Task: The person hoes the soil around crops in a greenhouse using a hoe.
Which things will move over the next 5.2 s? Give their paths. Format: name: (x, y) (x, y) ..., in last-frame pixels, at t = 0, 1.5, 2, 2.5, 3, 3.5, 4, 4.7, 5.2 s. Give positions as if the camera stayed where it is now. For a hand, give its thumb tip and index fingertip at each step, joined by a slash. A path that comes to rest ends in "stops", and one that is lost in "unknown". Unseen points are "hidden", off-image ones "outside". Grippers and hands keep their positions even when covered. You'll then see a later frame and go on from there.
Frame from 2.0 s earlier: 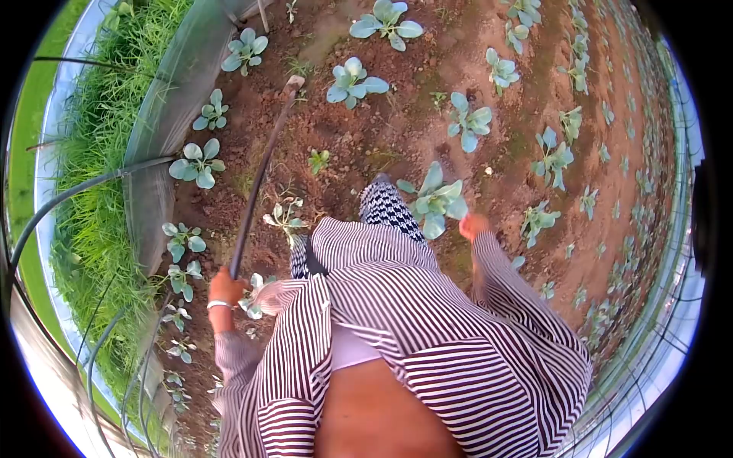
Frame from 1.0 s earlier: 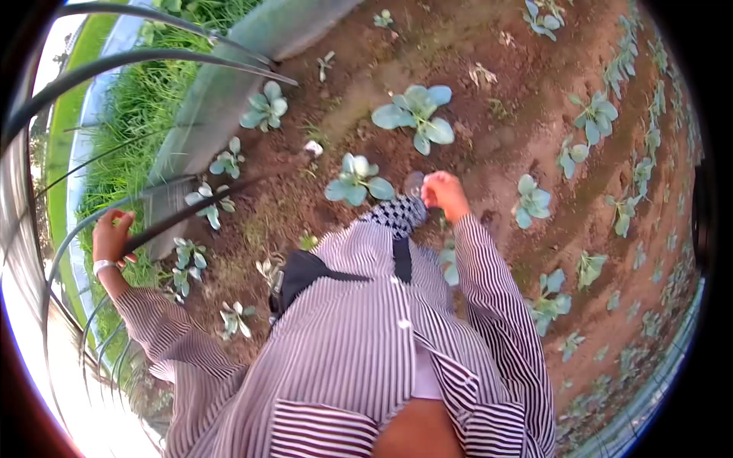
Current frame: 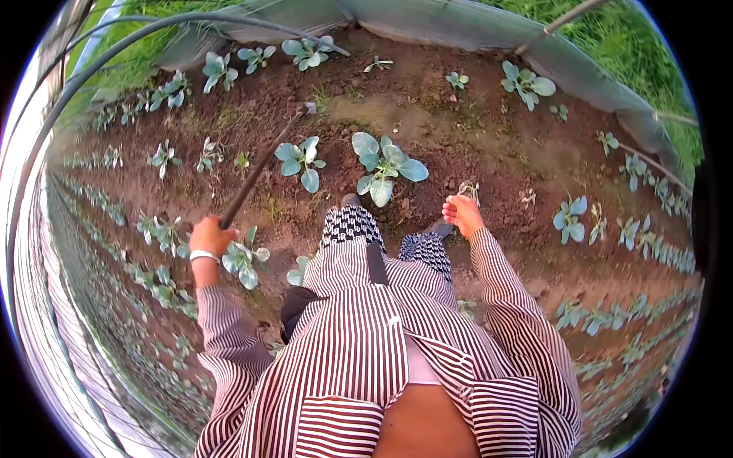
long-handled hoe: (262, 164) (321, 163) (314, 139) (323, 138) (316, 156) (312, 128) (311, 148) (319, 164) (363, 143)
left hand: (234, 234)/(221, 228) (292, 301)/(285, 299) (288, 241)/(282, 246) (289, 261)/(282, 267) (299, 277)/(294, 284) (312, 235)/(308, 243) (301, 265)/(297, 271) (306, 292)/(300, 297) (317, 286)/(310, 287)
right hand: (451, 197)/(448, 202) (305, 192)/(309, 196) (310, 151)/(311, 154) (303, 162)/(305, 166) (304, 189)/(308, 193) (304, 145)/(307, 148) (305, 173)/(308, 177) (307, 195)/(310, 198) (332, 180)/(337, 185)

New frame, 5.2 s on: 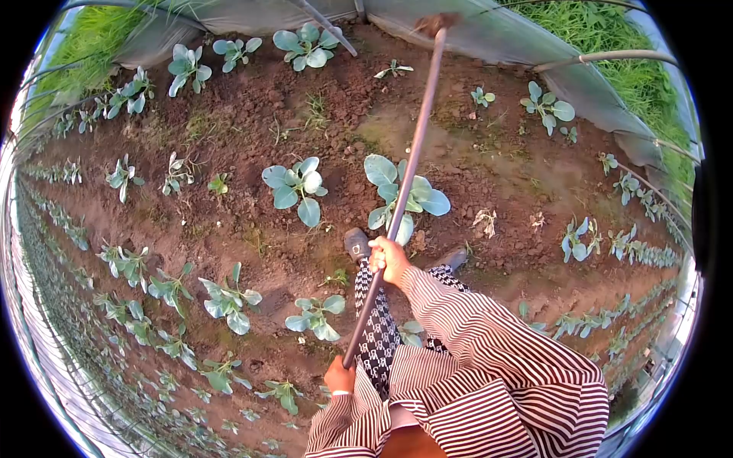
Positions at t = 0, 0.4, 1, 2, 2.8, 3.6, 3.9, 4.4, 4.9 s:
long-handled hoe: (407, 185) (422, 182) (445, 168) (445, 202) (512, 208) (520, 198) (510, 197) (518, 206) (566, 192)
left hand: (352, 361)/(343, 363) (365, 336)/(352, 341) (406, 320)/(396, 323) (408, 357)/(395, 360) (463, 352)/(449, 352) (453, 340)/(442, 338) (482, 319)/(473, 325) (447, 339)/(436, 340) (508, 280)/(496, 282)
right hand: (373, 241)/(380, 248) (393, 217)/(397, 226) (427, 190)/(429, 195) (421, 230)/(427, 233) (493, 235)/(495, 236) (499, 227)/(502, 227) (494, 208)/(495, 209) (499, 229)/(502, 231) (548, 200)/(547, 203)

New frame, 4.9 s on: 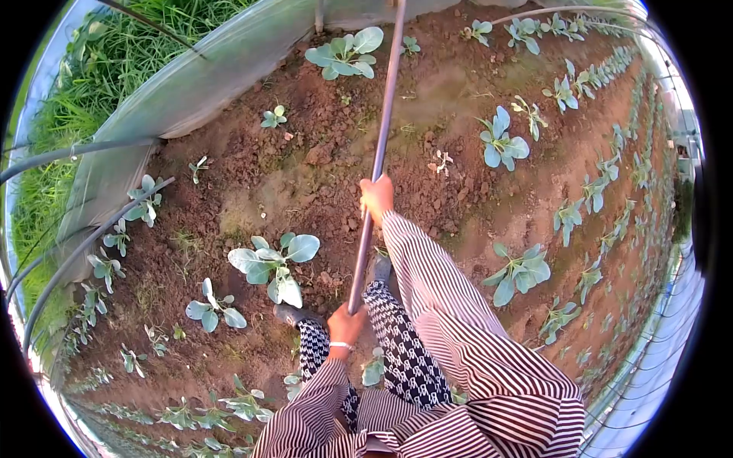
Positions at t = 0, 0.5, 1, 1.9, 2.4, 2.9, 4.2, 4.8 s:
long-handled hoe: (380, 149) (410, 169) (398, 185) (404, 173) (430, 206) (584, 187) (647, 132) (654, 129)
left hand: (367, 310)/(358, 317) (403, 349)/(393, 354) (410, 340)/(396, 346) (385, 342)/(371, 343) (372, 355)/(360, 362) (586, 290)/(587, 298) (656, 163)/(657, 167) (665, 157)/(663, 152)
right hand: (363, 181)/(370, 182) (393, 229)/(398, 226) (385, 222)/(388, 224) (383, 209)/(389, 210) (425, 283)/(428, 283) (626, 264)/(622, 266) unknown

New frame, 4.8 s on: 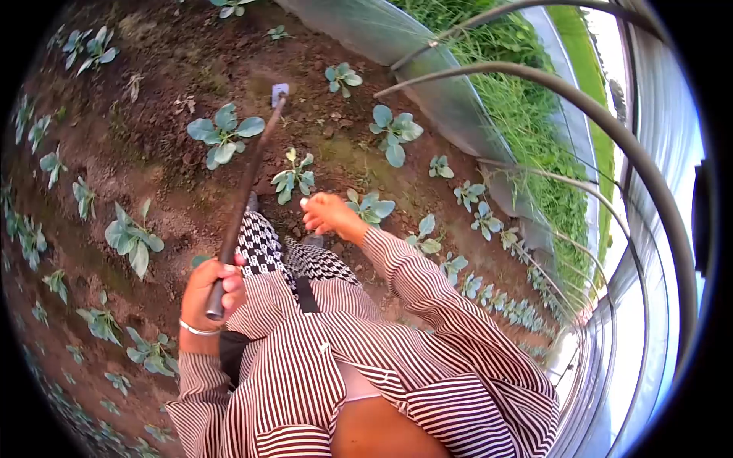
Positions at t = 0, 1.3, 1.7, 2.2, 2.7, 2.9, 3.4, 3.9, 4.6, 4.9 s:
long-handled hoe: (246, 189) (279, 149) (287, 120) (280, 119) (281, 140) (287, 117) (263, 144) (340, 163) (344, 178) (336, 209)
left hand: (227, 268)/(239, 262) (263, 283)/(257, 278) (275, 259)/(271, 255) (263, 270)/(259, 264) (267, 292)/(263, 286) (264, 262)/(260, 259) (208, 292)/(203, 288) (286, 300)/(282, 298) (312, 298)/(308, 293) (302, 330)/(297, 326)
right hand: (304, 201)/(308, 210) (269, 165)/(272, 168) (274, 133)/(276, 139) (262, 139)/(266, 144) (263, 167)/(269, 171) (271, 138)/(273, 144) (240, 161)/(244, 167) (320, 182)/(323, 187) (329, 191)/(330, 196) (319, 220)/(320, 224)

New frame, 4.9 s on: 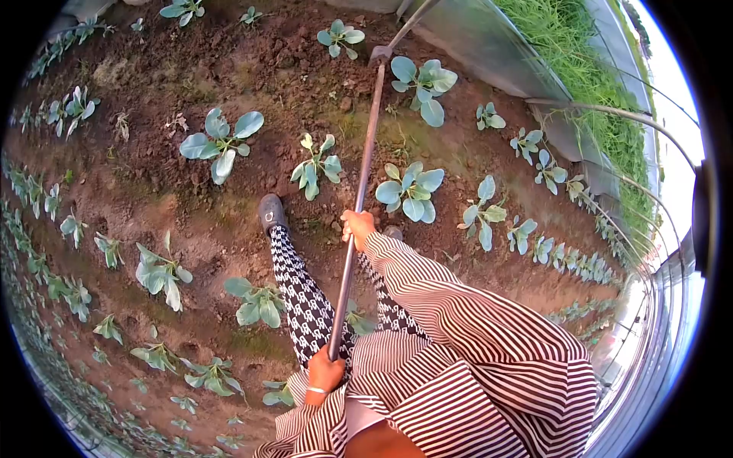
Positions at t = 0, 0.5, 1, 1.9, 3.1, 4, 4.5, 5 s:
long-handled hoe: (361, 197) (395, 200) (486, 182) (468, 185) (485, 198) (508, 219) (525, 206) (521, 209)
left hand: (340, 359)/(335, 354) (354, 373)/(347, 369) (424, 325)/(418, 323) (422, 310)/(414, 304) (448, 330)/(440, 328) (480, 318)/(474, 314) (482, 302)/(477, 299) (475, 313)/(470, 310)
right hand: (343, 214)/(347, 218) (374, 229)/(382, 235) (466, 195)/(468, 200) (447, 201)/(448, 204) (469, 226)/(470, 228) (490, 231)/(490, 233) (509, 218)/(509, 221) (506, 227)/(507, 230)

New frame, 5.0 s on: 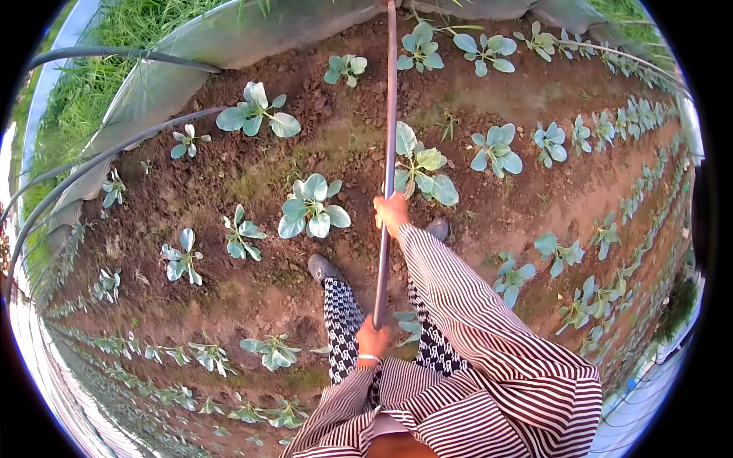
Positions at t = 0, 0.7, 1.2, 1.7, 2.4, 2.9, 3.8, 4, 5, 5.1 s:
long-handled hoe: (391, 160) (451, 154) (476, 168) (486, 124) (501, 146) (531, 123) (564, 135) (560, 113) (569, 135) (585, 141)
left hand: (384, 327)/(378, 323) (450, 333)/(441, 327) (472, 323)/(461, 315) (485, 260)/(476, 259) (525, 274)/(518, 273) (527, 280)/(519, 278) (571, 259)/(564, 258) (561, 230)/(554, 227) (600, 243)/(598, 243) (620, 245)/(616, 246)
right hand: (377, 201)/(381, 203) (439, 192)/(444, 192) (461, 201)/(464, 203) (474, 153)/(476, 153) (493, 168)/(495, 171) (527, 163)/(529, 162) (557, 163)/(558, 164) (556, 137)/(557, 139) (563, 159)/(563, 160) (578, 167)/(580, 168)

